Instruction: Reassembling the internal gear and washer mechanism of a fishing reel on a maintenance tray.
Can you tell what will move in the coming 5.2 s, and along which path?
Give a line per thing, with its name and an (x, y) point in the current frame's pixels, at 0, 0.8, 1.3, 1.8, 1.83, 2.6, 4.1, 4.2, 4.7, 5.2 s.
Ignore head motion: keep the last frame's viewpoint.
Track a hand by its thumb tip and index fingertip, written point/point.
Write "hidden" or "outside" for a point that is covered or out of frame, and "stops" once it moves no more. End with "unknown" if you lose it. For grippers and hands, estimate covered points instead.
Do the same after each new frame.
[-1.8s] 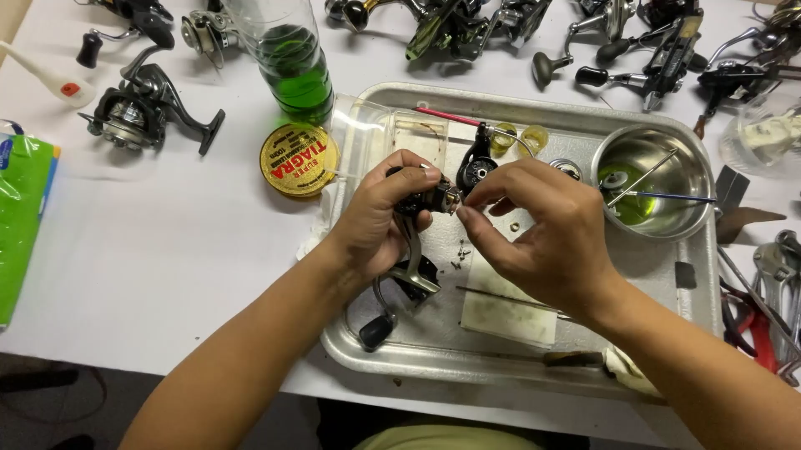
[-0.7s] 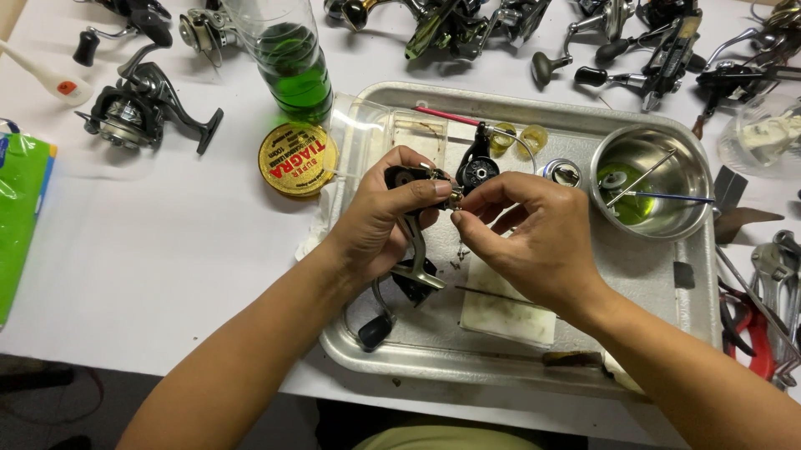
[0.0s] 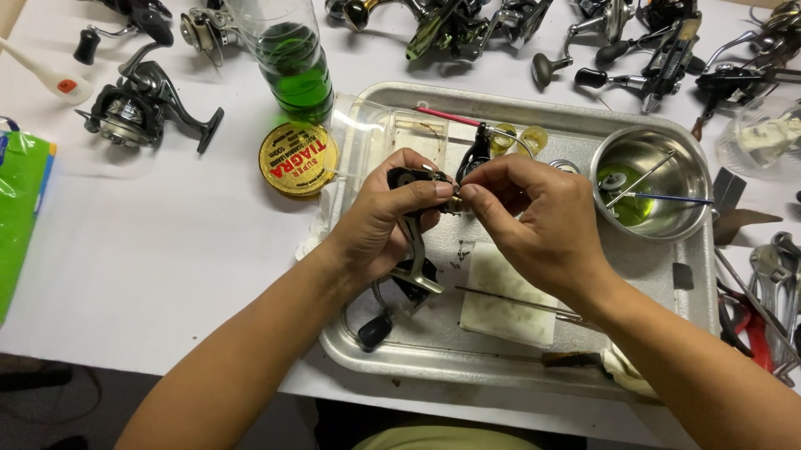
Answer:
left hand: (447, 189)/(424, 172) (447, 188)/(423, 171) (451, 194)/(425, 173) (453, 199)/(428, 176) (453, 200)/(429, 176) (456, 204)/(430, 178) (456, 201)/(429, 177) (456, 202)/(430, 177) (458, 201)/(429, 177) (454, 196)/(423, 174)
right hand: (464, 189)/(462, 186) (464, 194)/(467, 191) (468, 199)/(470, 194) (469, 203)/(466, 196) (469, 203)/(466, 196) (472, 197)/(468, 200) (471, 203)/(472, 206) (473, 207)/(465, 196) (467, 205)/(468, 199) (470, 206)/(469, 202)

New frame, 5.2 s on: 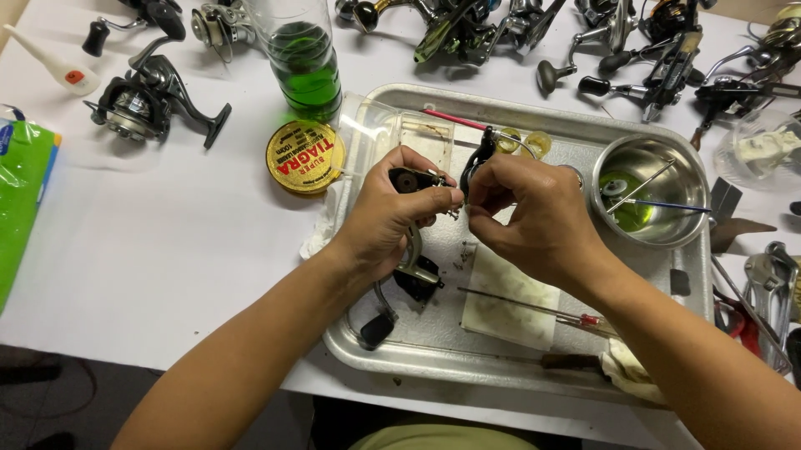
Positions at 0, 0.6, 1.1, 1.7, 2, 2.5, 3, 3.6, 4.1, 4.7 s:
black and metal fishing reel body: (419, 185) (417, 183) (417, 183) (413, 182) (424, 187) (424, 195) (432, 209) (438, 208) (438, 202) (449, 208)
small round metal bearing: hidden hidden hidden hidden hidden (509, 205) (653, 192) (640, 216) stops
left hand: (461, 196)/(430, 174) (457, 190)/(426, 170) (459, 193)/(428, 170) (455, 190)/(420, 167) (463, 202)/(436, 175) (436, 160)/(417, 169) (444, 170)/(436, 177) (447, 172)/(437, 178) (447, 180)/(440, 171) (460, 198)/(451, 179)
right hand: (475, 207)/(475, 202) (461, 210)/(466, 203) (466, 214)/(472, 206) (461, 221)/(477, 209) (450, 220)/(463, 189) (491, 214)/(511, 183) (647, 209)/(666, 181) (641, 219)/(661, 201) (549, 279)/(562, 255) (537, 279)/(546, 273)

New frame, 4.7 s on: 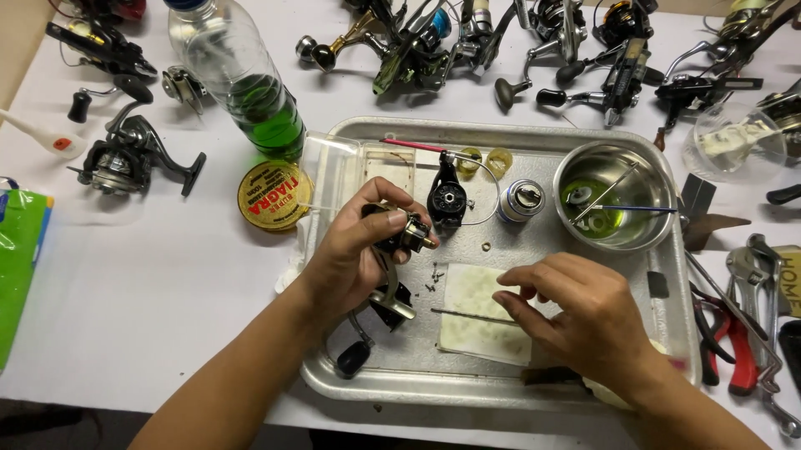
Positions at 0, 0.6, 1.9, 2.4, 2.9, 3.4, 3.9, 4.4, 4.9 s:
black and metal fishing reel body: (400, 233) (434, 265) (495, 316) (485, 320) (479, 317) (474, 313) (472, 318) stops
left hand: (407, 223)/(403, 203) (454, 292)/(438, 243) (509, 353)/(507, 296) (506, 355)/(491, 301) (501, 346)/(483, 297) (507, 346)/(507, 293) (506, 342)/(510, 300) (506, 344)/(510, 306) (506, 350)/(512, 311)
right hand: (495, 293)/(504, 287) (493, 320)/(508, 305) (516, 332)/(521, 303) (509, 331)/(510, 298) (517, 326)/(502, 290) (509, 318)/(511, 303) (508, 322)/(512, 311) (511, 324)/(513, 317) (514, 330)/(516, 319)

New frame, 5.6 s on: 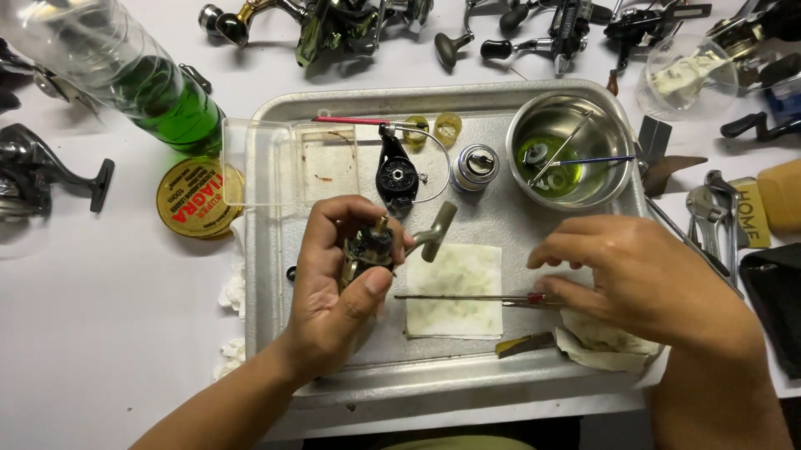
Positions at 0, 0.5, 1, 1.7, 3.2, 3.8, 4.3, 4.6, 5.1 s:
black and metal fishing reel body: (372, 252) (381, 236) (395, 240) (419, 272) (416, 272) (413, 269) (414, 273) (412, 270) (407, 266)
long screwdriver with red handle: (544, 306) (544, 306) (590, 310) (653, 309) (623, 330) (569, 322) (554, 314) (546, 312) (534, 312)
left hand: (382, 273)/(377, 221) (378, 265)/(384, 183) (408, 277)/(405, 193) (439, 308)/(438, 231) (444, 302)/(425, 231) (443, 303)/(423, 231) (443, 305)/(425, 239) (441, 301)/(422, 232) (437, 298)/(417, 226)
right hand: (540, 287)/(536, 269) (616, 274)/(616, 258) (613, 323)/(609, 313) (697, 321)/(667, 296) (632, 340)/(642, 319) (590, 333)/(585, 315) (569, 322)/(568, 306) (555, 321)/(556, 312) (538, 313)/(543, 310)

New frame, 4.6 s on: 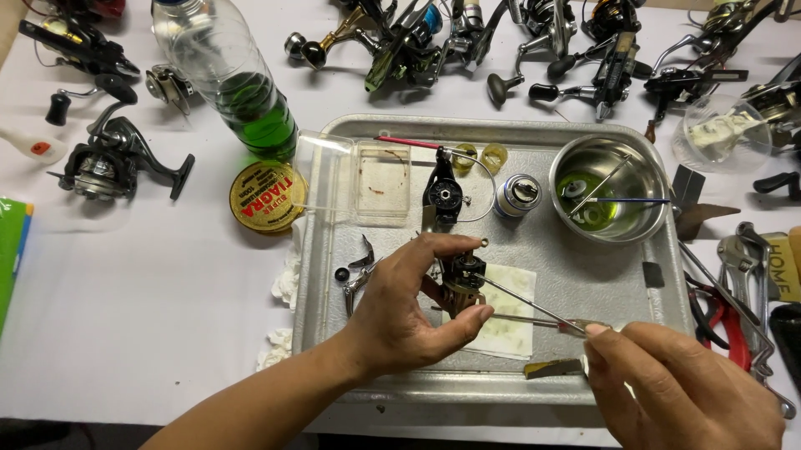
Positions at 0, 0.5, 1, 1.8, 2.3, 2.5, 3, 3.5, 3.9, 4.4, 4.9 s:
long screwdriver with red handle: (582, 330) (571, 328) (569, 326) (573, 323) (571, 321) (572, 321) (566, 324) (570, 330) (567, 324) (564, 329) (607, 334)
left hand: (486, 310)/(475, 245) (483, 306)/(471, 239) (482, 303)/(468, 238) (483, 311)/(459, 246) (482, 307)/(460, 242) (483, 307)/(458, 243) (482, 307)/(452, 280) (483, 311)/(455, 275) (477, 309)/(452, 270) stops
right hand: (590, 340)/(593, 330) (575, 330)/(581, 328) (573, 326)/(577, 326) (577, 325)/(579, 319) (570, 329)/(574, 316) (572, 327)/(574, 320) (567, 324)/(572, 322) (566, 338)/(575, 332) (571, 326)/(575, 321) (575, 336)/(568, 319) (616, 362)/(608, 321)

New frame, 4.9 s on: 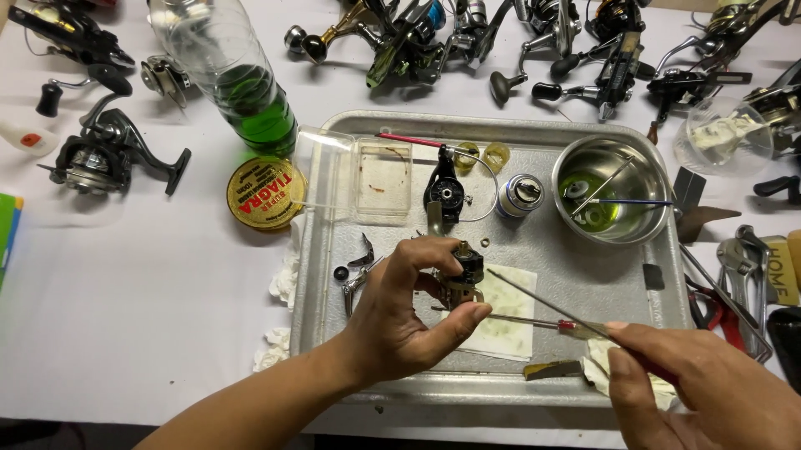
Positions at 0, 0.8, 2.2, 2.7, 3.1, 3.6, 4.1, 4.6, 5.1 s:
black and metal fishing reel body: (461, 274) (460, 278) (459, 278) (461, 285) (466, 292) (464, 290) (462, 290) (460, 288) (455, 283)
long screwdriver with red handle: (607, 336) (577, 347) (586, 341) (609, 344) (597, 345) (587, 345) (585, 340) (578, 346) (564, 342)
left hand: (481, 311)/(452, 270) (490, 308)/(462, 280) (488, 310)/(454, 289) (484, 327)/(449, 284) (488, 333)/(454, 294) (488, 331)/(449, 296) (486, 334)/(449, 297) (484, 330)/(446, 293) (481, 323)/(438, 287)
right hand: (616, 364)/(608, 322) (585, 366)/(587, 343) (591, 352)/(591, 321) (617, 356)/(625, 339) (602, 367)/(604, 334) (600, 349)/(594, 325) (587, 355)/(592, 332) (572, 355)/(589, 341) (563, 350)/(573, 343)

